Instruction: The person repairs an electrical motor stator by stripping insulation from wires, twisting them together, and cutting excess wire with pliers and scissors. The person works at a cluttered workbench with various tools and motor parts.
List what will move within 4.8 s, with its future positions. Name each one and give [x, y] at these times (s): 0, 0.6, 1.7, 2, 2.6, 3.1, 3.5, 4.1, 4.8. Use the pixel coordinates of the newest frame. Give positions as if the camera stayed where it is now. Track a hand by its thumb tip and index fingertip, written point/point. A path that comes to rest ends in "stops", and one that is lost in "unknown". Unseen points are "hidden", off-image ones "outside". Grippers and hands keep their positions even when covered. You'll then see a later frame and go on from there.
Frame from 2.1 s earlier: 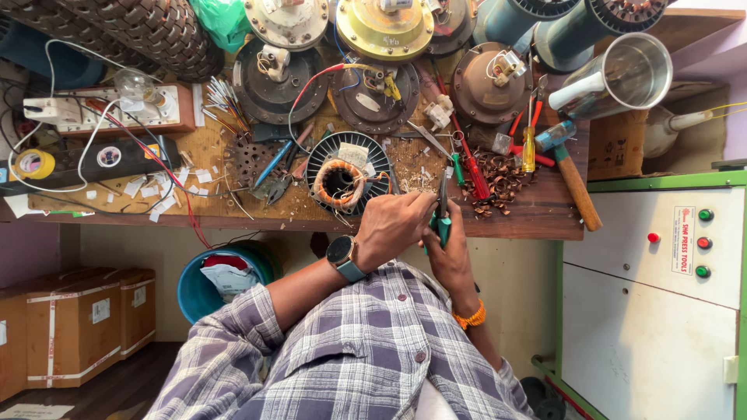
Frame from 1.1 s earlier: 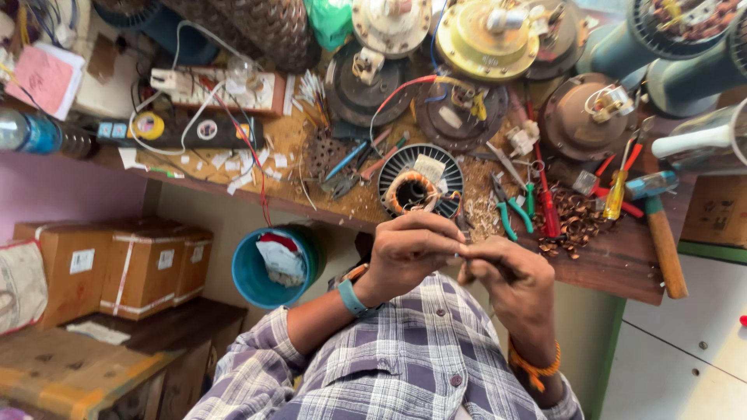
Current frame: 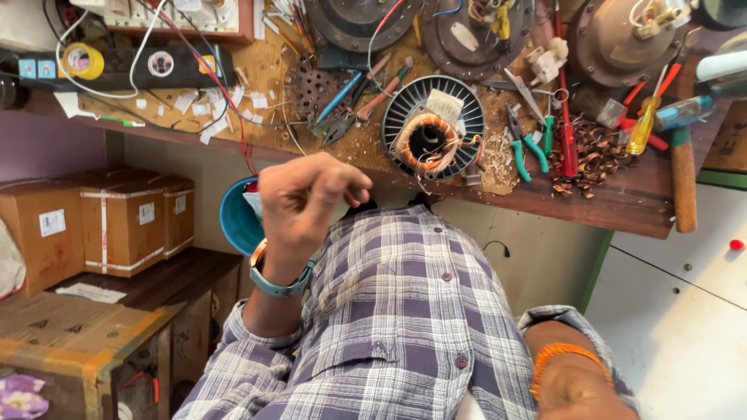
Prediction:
silver metal scissors: [531, 99] [531, 99] [531, 99] [531, 99] [531, 99] [531, 99] [531, 99] [497, 73] [544, 86]
motor stator with copper windings: [430, 136] [430, 136] [430, 136] [430, 136] [418, 118] [420, 120] [425, 121] [398, 117] [394, 105]
left hand: [341, 169]/[360, 182] [399, 179]/[406, 168] [379, 180]/[374, 168] [419, 164]/[417, 151] [440, 158]/[442, 150] [442, 149]/[441, 141] [445, 157]/[446, 144] [364, 163]/[357, 145] [364, 132]/[374, 144]
right hand: [513, 284]/[514, 277] [538, 182]/[526, 180] [441, 155]/[447, 138] [459, 146]/[456, 145] [466, 147]/[458, 151] [486, 146]/[473, 142] [545, 135]/[544, 131] [507, 92]/[511, 63] [543, 103]/[542, 79]

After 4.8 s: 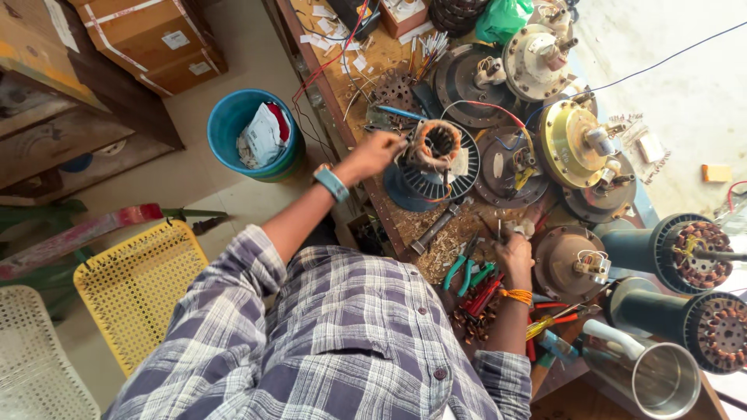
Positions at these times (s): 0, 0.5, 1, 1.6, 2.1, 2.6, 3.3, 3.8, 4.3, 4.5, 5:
silver metal scissors: [500, 232] [543, 243] [505, 225] [432, 187] [420, 180] [423, 180] [434, 186] [439, 199] [498, 244] [489, 242] [485, 231]
motor stator with copper windings: [437, 149] [440, 166] [428, 158] [429, 148] [430, 147] [434, 147] [431, 148] [430, 146] [419, 149] stops
left hand: [406, 142]/[399, 155] [416, 203]/[425, 209] [409, 190]/[410, 194] [406, 189]/[409, 193] [409, 189]/[407, 194] [411, 187]/[410, 192] [411, 188]/[408, 192] [408, 191]/[410, 195] [383, 209]/[392, 179] [392, 222]/[408, 176] [441, 233]/[484, 188]
right hand: [489, 241]/[499, 228] [542, 234]/[535, 230] [500, 231]/[494, 227] [437, 195]/[440, 182] [429, 187]/[423, 174] [433, 188]/[425, 174] [435, 191]/[435, 178] [432, 204]/[430, 189] [495, 239]/[505, 227] [500, 228]/[506, 222] [433, 249]/[441, 233]

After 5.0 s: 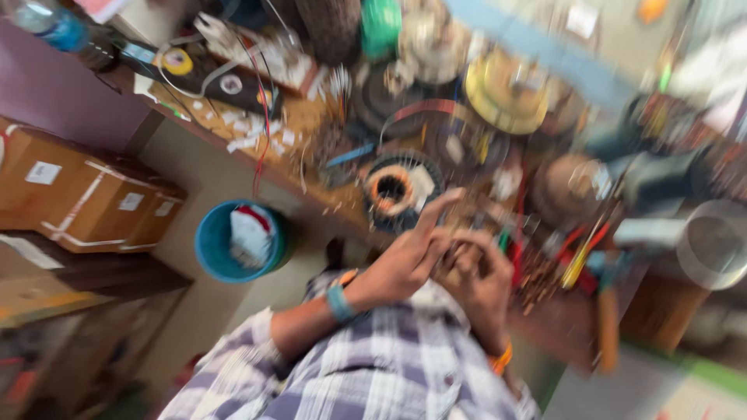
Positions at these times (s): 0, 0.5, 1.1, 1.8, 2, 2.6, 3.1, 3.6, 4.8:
silver metal scissors: [500, 199] [484, 196] stops
left hand: [449, 242]/[455, 188] [430, 242]/[454, 195] [409, 228]/[416, 219] [417, 225]/[418, 214] [419, 227]/[419, 218] [418, 218]/[419, 214] [419, 224]/[422, 217] [421, 222]/[424, 216] [375, 182]/[377, 176]
right hand: [454, 257]/[454, 237] [450, 247]/[442, 242] [431, 233]/[427, 234] [436, 231]/[434, 222] [435, 233]/[434, 226] [437, 232]/[430, 228] [442, 228]/[438, 223] [443, 227]/[437, 226] [423, 237]/[426, 227]

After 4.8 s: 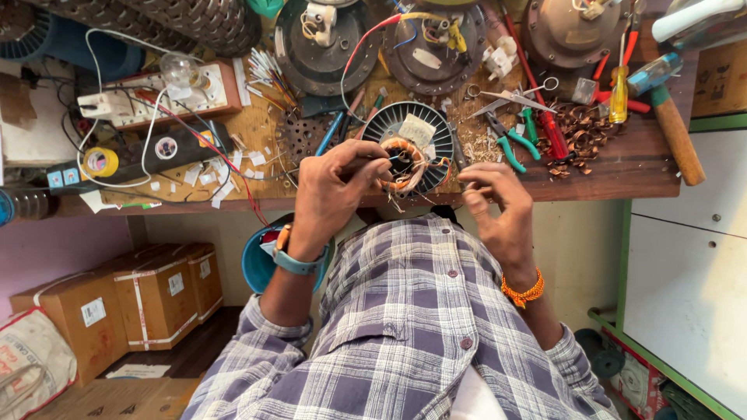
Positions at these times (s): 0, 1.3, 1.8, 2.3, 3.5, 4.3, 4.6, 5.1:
motor stator with copper windings: [402, 160] [387, 152] [390, 155] [390, 156] [396, 159] [395, 158] [395, 155] [393, 161]
left hand: [384, 161]/[384, 153] [405, 183]/[405, 168] [402, 188]/[407, 171] [406, 195]/[405, 183] [409, 191]/[405, 181] [406, 188]/[406, 177] [409, 188]/[409, 177] [404, 186]/[403, 174]
right hand: [465, 189]/[463, 175] [421, 194]/[421, 185] [424, 190]/[426, 184] [423, 189]/[426, 185] [423, 180]/[425, 169] [414, 185]/[419, 178] [427, 174]/[417, 189] [412, 188]/[416, 175]

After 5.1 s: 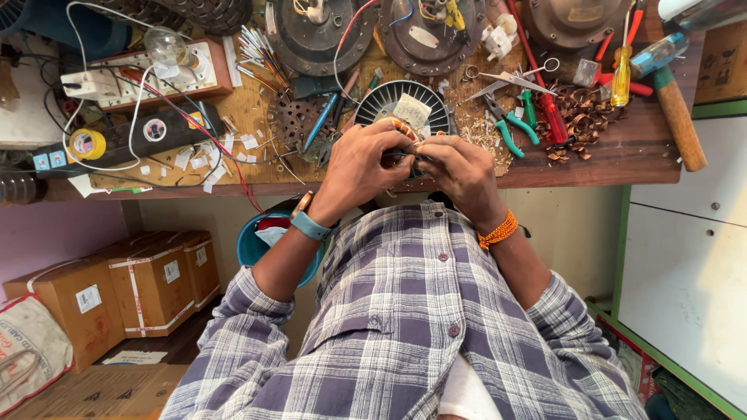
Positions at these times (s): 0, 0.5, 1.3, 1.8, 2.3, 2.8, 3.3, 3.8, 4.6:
right hand: [418, 163]/[423, 149] [433, 161]/[436, 139] [429, 168]/[442, 157] [414, 169]/[421, 149] [440, 150]/[449, 142] [420, 156]/[423, 148] [438, 153]/[428, 166] [424, 161]/[429, 152] [431, 150]/[423, 167]

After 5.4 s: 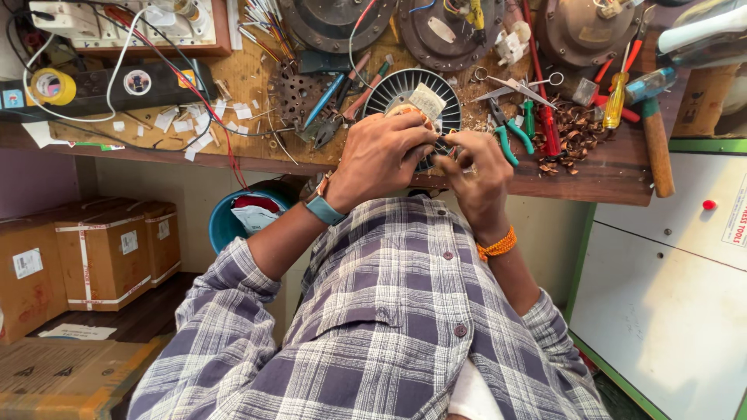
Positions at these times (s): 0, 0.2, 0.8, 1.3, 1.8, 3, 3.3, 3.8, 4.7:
left hand: [426, 151]/[434, 140] [426, 152]/[431, 141] [429, 151]/[432, 141] [428, 148]/[426, 141] [430, 149]/[426, 141] [436, 151]/[437, 133] [435, 155]/[434, 139] [428, 139]/[428, 124] [428, 149]/[430, 137]
right hand: [437, 157]/[451, 140] [439, 147]/[443, 140] [438, 147]/[443, 139] [435, 154]/[448, 137] [451, 143]/[441, 159] [445, 143]/[446, 139] [445, 148]/[445, 146] [454, 174]/[440, 135] [447, 153]/[444, 138]

